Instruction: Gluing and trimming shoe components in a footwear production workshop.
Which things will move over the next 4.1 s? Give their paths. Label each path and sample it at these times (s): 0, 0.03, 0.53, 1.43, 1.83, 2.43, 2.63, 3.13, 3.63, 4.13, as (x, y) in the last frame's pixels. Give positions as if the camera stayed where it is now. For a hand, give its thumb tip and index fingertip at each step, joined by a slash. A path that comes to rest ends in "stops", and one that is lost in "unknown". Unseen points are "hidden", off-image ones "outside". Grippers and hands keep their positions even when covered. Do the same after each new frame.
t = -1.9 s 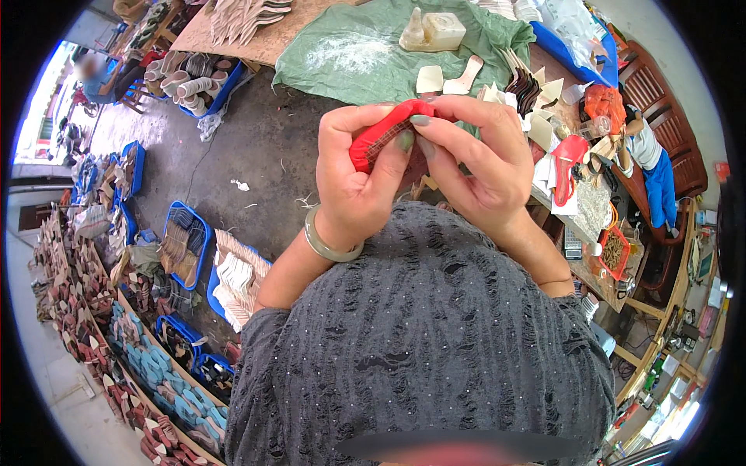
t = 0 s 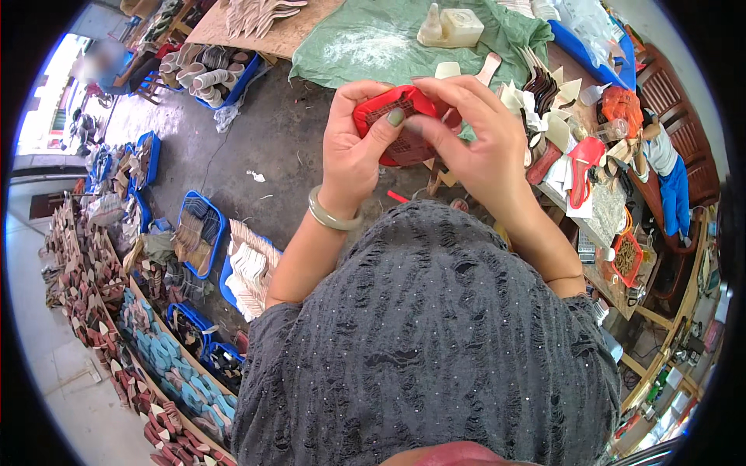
red insole with mesh backing: (399, 126) (398, 125) (388, 141) (358, 142) (343, 150) (341, 142) (340, 138) (335, 137) stops
left hand: (399, 119)/(388, 93) (397, 118)/(386, 93) (331, 113)/(371, 99) (340, 95)/(369, 103) (329, 106)/(356, 110) (326, 106)/(339, 107) (323, 103)/(336, 101) (303, 99)/(310, 96) (310, 96)/(317, 89) (302, 101)/(288, 81)
right hand: (423, 123)/(418, 89) (422, 119)/(417, 85) (409, 120)/(393, 94) (365, 163)/(361, 150) (351, 162)/(358, 172) (351, 168)/(349, 165) (350, 164)/(348, 163) (349, 159)/(352, 155) (348, 165)/(347, 156) (354, 149)/(352, 154)

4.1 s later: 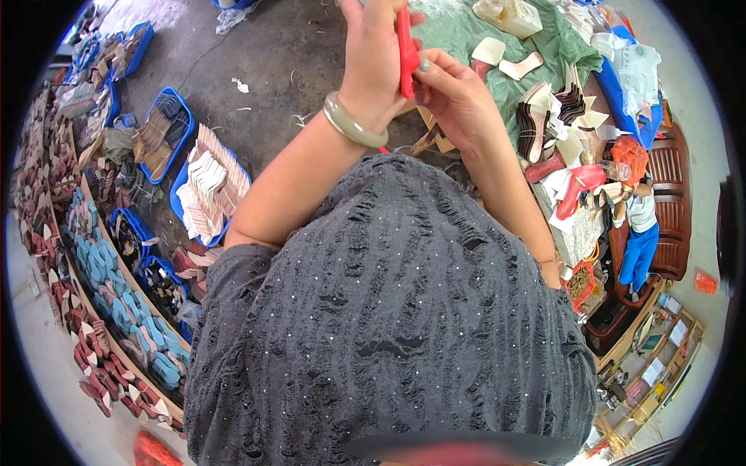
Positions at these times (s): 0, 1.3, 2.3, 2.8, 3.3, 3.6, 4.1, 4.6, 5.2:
red insole with mesh backing: (406, 47) (379, 8) (362, 27) (366, 36) (360, 44) (358, 46) (393, 57) (459, 78) (550, 100)
left hand: outside outside outside outside outside/(368, 6) (330, 10)/(376, 16) (354, 20)/(398, 5) (417, 25)/(450, 18) (521, 56)/(545, 58)
right hand: (423, 66)/(415, 70) (402, 63)/(410, 60) (372, 92)/(395, 20) (370, 100)/(399, 20) (385, 64)/(385, 31) (423, 60)/(406, 37) (459, 66)/(413, 78) (501, 98)/(462, 106) (549, 130)/(530, 120)

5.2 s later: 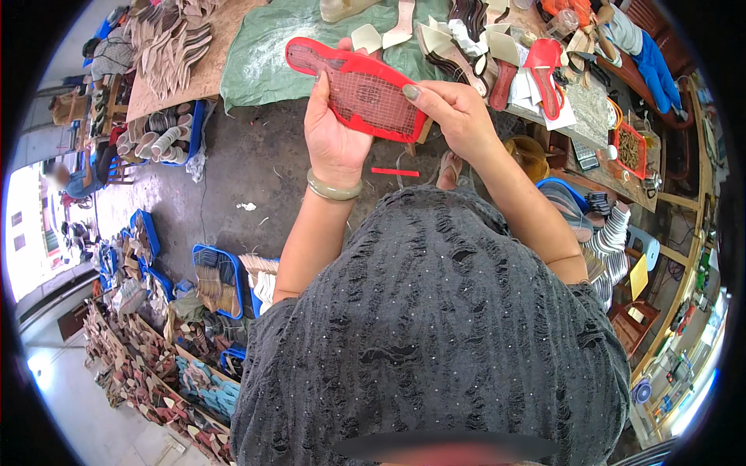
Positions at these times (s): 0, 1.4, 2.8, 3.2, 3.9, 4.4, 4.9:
red insole with mesh backing: (359, 91) (322, 34) (544, 36) (590, 102) (601, 97) stops
red insole with loose fabric edges: (544, 73) (544, 73) (544, 73) (544, 73) (544, 66) (551, 63) (560, 56)
left hand: (318, 75)/(340, 44) (320, 58)/(386, 49) (516, 59)/(513, 55) (667, 68)/(654, 54) unknown
right hand: (409, 96)/(395, 99) (394, 61)/(363, 44) (515, 88)/(510, 76) (581, 125)/(582, 124) (536, 97)/(551, 89) (537, 95)/(552, 80) (535, 76)/(551, 66)

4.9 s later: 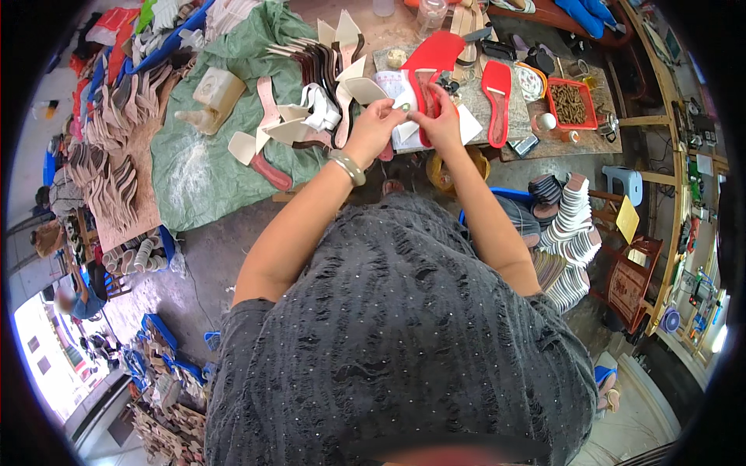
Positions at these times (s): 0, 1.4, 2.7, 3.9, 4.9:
red insole with loose fabric edges: (429, 77) (396, 81) (349, 93) (345, 113) (380, 121)
left hand: (401, 112)/(398, 107) (363, 89)/(384, 97) (354, 84)/(373, 71) (347, 105)/(338, 64) (357, 91)/(357, 51)
right hand: (410, 114)/(429, 86) (392, 151)/(388, 106) (392, 134)/(402, 94) (398, 138)/(394, 124) (391, 166)/(390, 118)

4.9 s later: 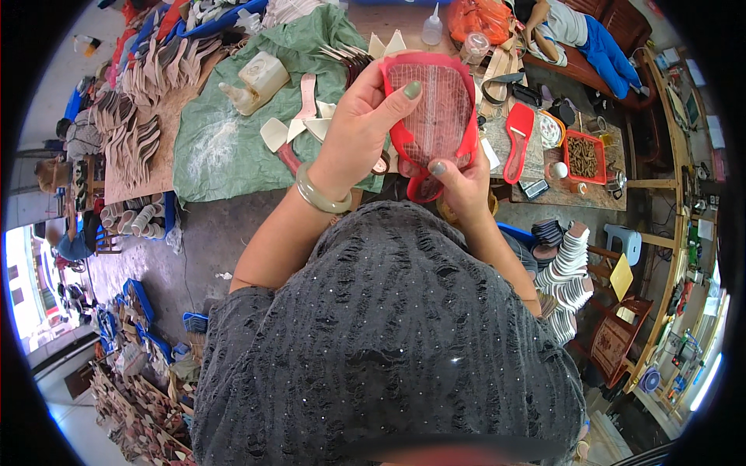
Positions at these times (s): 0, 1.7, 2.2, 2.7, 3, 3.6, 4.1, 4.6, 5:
red insole with loose fabric edges: (430, 119) (438, 139) (438, 140) (446, 137) (448, 137) (456, 128) (425, 114) (402, 125) (408, 126)
left hand: (417, 91)/(421, 62) (366, 58)/(455, 55) (399, 73)/(465, 73) (381, 76)/(454, 85) (398, 94)/(432, 103) (416, 116)/(424, 141) (387, 136)/(423, 57) (424, 181)/(401, 69) (435, 182)/(415, 71)
right hand: (425, 165)/(430, 126) (433, 189)/(432, 129) (431, 188)/(434, 118) (431, 183)/(437, 122) (426, 180)/(441, 123) (443, 170)/(453, 116) (434, 142)/(419, 114) (422, 132)/(413, 122) (425, 138)/(421, 124)

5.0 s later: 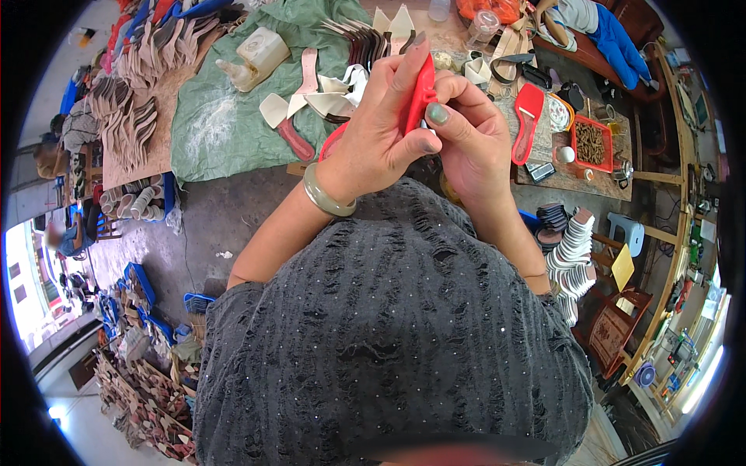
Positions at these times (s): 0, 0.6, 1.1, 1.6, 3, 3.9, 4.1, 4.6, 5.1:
red insole with loose fabric edges: (417, 98) (425, 93) (421, 105) (419, 110) (445, 94) (445, 99) (443, 99) (452, 94) (428, 102)
left hand: (446, 159)/(426, 40) (449, 147)/(431, 41) (442, 162)/(430, 50) (444, 174)/(438, 60) (407, 77)/(441, 38) (404, 73)/(410, 72) (405, 79)/(420, 73) (433, 102)/(436, 78) (452, 158)/(438, 49)
right hand: (436, 111)/(431, 96) (444, 98)/(439, 91) (444, 108)/(433, 94) (445, 110)/(435, 102) (454, 111)/(458, 77) (449, 120)/(473, 83) (450, 119)/(469, 84) (455, 108)/(458, 78) (440, 100)/(438, 80)

